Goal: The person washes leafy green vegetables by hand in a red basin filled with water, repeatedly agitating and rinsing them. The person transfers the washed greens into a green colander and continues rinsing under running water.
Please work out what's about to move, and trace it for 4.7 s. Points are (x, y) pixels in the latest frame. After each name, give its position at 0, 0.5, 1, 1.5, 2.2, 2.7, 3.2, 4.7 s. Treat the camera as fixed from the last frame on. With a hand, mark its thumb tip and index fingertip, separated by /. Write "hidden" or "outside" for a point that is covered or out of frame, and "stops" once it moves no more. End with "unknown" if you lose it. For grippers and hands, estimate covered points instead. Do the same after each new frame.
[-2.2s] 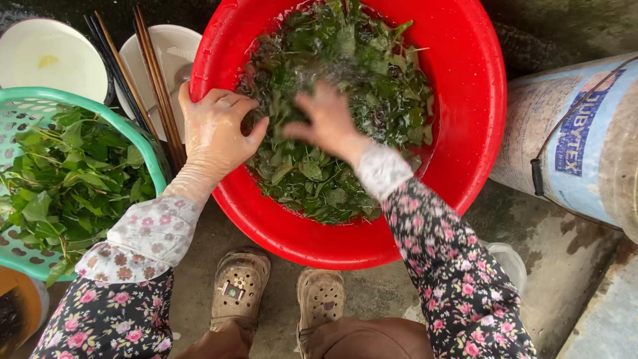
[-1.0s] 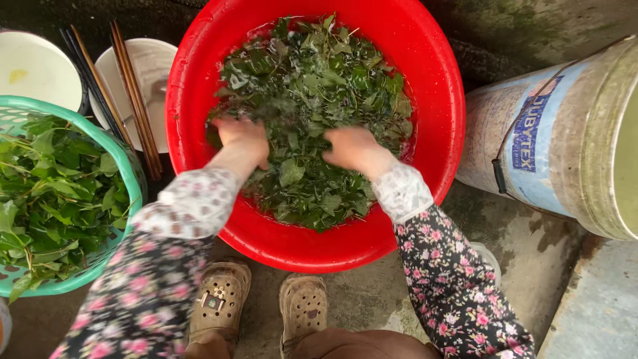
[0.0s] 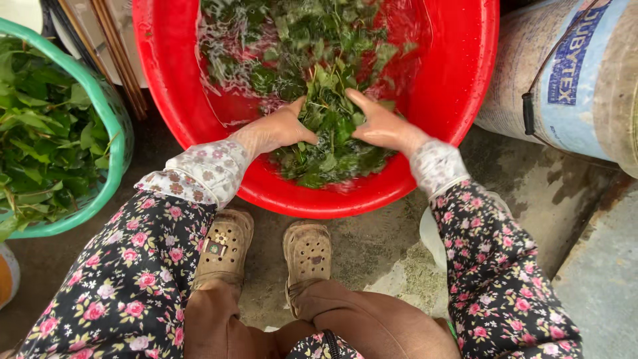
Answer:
large bunch of leafy greens: (329, 115) (320, 75) (317, 47) (292, 36) (16, 104) (23, 109) (7, 140) hidden
left hand: (317, 140)/(299, 94) (294, 104)/(298, 54) (286, 36)/(280, 33) (269, 48)/outside (29, 145)/outside (21, 150)/outside outside (241, 5)/outside
right hand: (355, 131)/(347, 86) (349, 102)/(343, 58) (366, 27)/outside (319, 33)/outside (90, 142)/(20, 98) (91, 111)/(29, 88) (44, 140)/outside (360, 7)/outside

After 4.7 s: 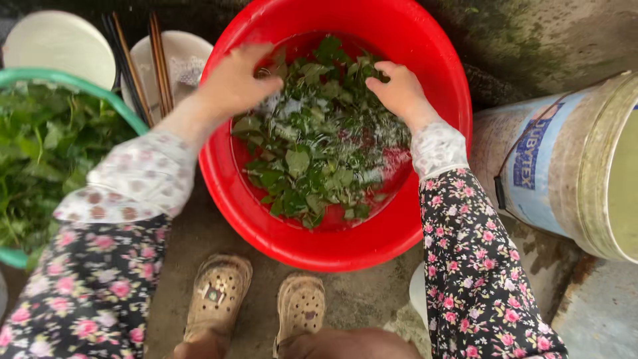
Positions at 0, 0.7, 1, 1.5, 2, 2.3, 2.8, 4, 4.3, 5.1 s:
bunch of leafy greens: (317, 135) (332, 128) (333, 142) (344, 157) (316, 167) (319, 176) (319, 170) (315, 193) (327, 177) (352, 154)
left hand: (275, 81)/(268, 42) (301, 97)/(292, 81) (298, 117)/(272, 80) (316, 172)/(304, 127) (304, 200)/(293, 180) (278, 134)/(263, 106) (291, 143)/(251, 122) (310, 196)/(302, 157) (310, 169)/(318, 119) (331, 135)/(348, 78)
right hand: (371, 83)/(379, 68) (329, 107)/(332, 103) (308, 120)/(312, 112) (376, 158)/(376, 117) (315, 210)/(310, 184) (326, 121)/(345, 92) (340, 111)/(343, 76) (316, 205)/(324, 161) (339, 177)/(340, 139) (376, 156)/(373, 109)

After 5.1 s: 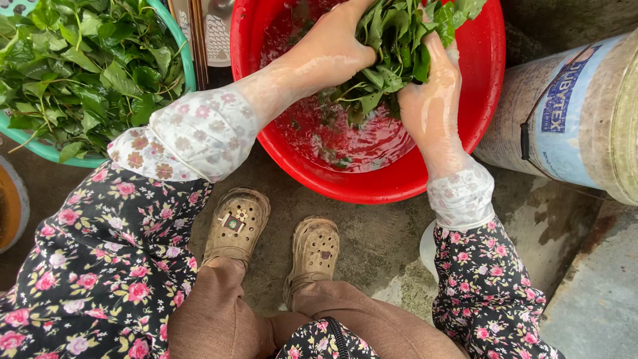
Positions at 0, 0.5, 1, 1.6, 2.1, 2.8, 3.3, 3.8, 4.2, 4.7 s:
bunch of leafy greens: (397, 45) (399, 39) (384, 22) (72, 48) (93, 51) (84, 54) (78, 58) (78, 58) hidden hidden
left hand: (368, 55)/outside (366, 53)/outside (353, 47)/outside (82, 68)/(60, 22) (96, 57)/(84, 34) (81, 64)/(67, 17) (49, 40)/outside (31, 24)/(35, 17) (43, 28)/(52, 16) outside
right hand: (407, 78)/(413, 22) (405, 73)/(410, 21) (389, 54)/(386, 15) (142, 83)/(112, 50) (159, 93)/(110, 54) (156, 97)/(113, 60) (115, 125)/(108, 105) (146, 126)/(123, 116) (135, 115)/(105, 101) (389, 13)/(384, 12)

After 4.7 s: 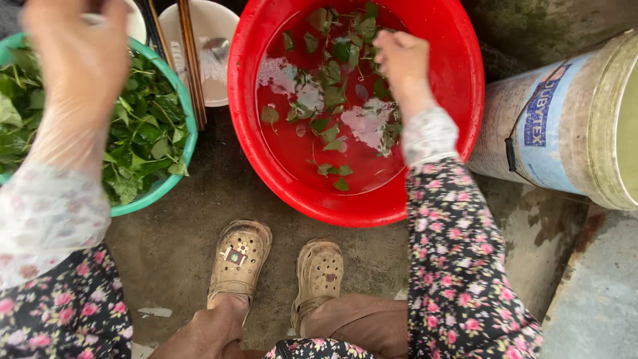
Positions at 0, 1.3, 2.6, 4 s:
handful of green leaves: (337, 85) (365, 173) (277, 104) (52, 139)
left hand: (119, 13)/outside (376, 183)/(354, 162) (167, 96)/(165, 78) (64, 139)/(58, 126)
right hand: (375, 36)/(370, 35) (377, 174)/(370, 171) (300, 115)/(296, 98) (79, 142)/(25, 67)

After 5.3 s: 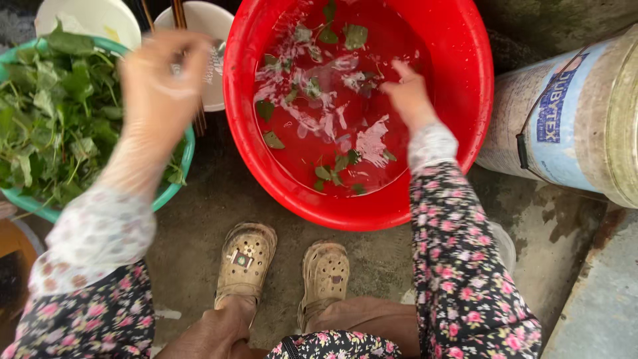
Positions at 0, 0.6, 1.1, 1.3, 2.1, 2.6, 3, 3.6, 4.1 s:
small clump of green leaves: hidden hidden (272, 105) (310, 69) (353, 131) (323, 168) (316, 152) (279, 101) (82, 113)
left hand: (194, 52)/(202, 44) (298, 126)/(267, 89) (313, 181)/(318, 140) (322, 188)/(327, 165) (301, 135)/(296, 103) (322, 181)/(319, 159) (317, 158)/(320, 147) (288, 106)/(292, 90) (99, 119)/(87, 91)
right hand: (384, 86)/(391, 65) (372, 37)/(375, 35) (265, 102)/(260, 100) (299, 72)/(298, 76) (359, 136)/(350, 129) (320, 156)/(313, 163) (398, 82)/(401, 64) (289, 85)/(281, 82) (275, 126)/(275, 129)

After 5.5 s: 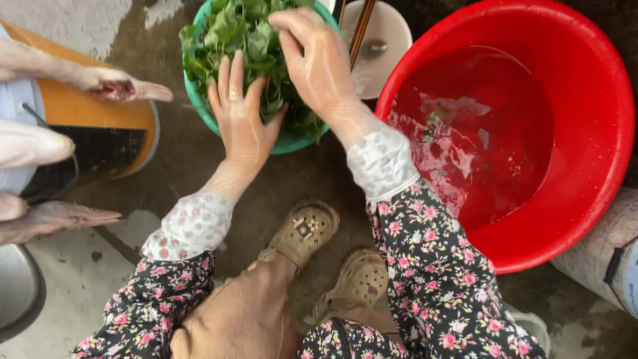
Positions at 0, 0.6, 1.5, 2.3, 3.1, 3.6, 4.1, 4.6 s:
left hand: (279, 118)/(261, 90) (273, 92)/(261, 72) (306, 77)/(303, 44) (299, 306)/(296, 298) (198, 47)/(205, 28) (194, 54)/(203, 42) (227, 48)/(224, 28) (419, 121)/(420, 108)
right hand: (276, 54)/(269, 41) (505, 121)/(500, 115) (468, 137)/(463, 130) (435, 230)/(433, 220) (460, 107)/(460, 102) (246, 104)/(223, 78) (395, 88)/(390, 74) (531, 213)/(528, 208)

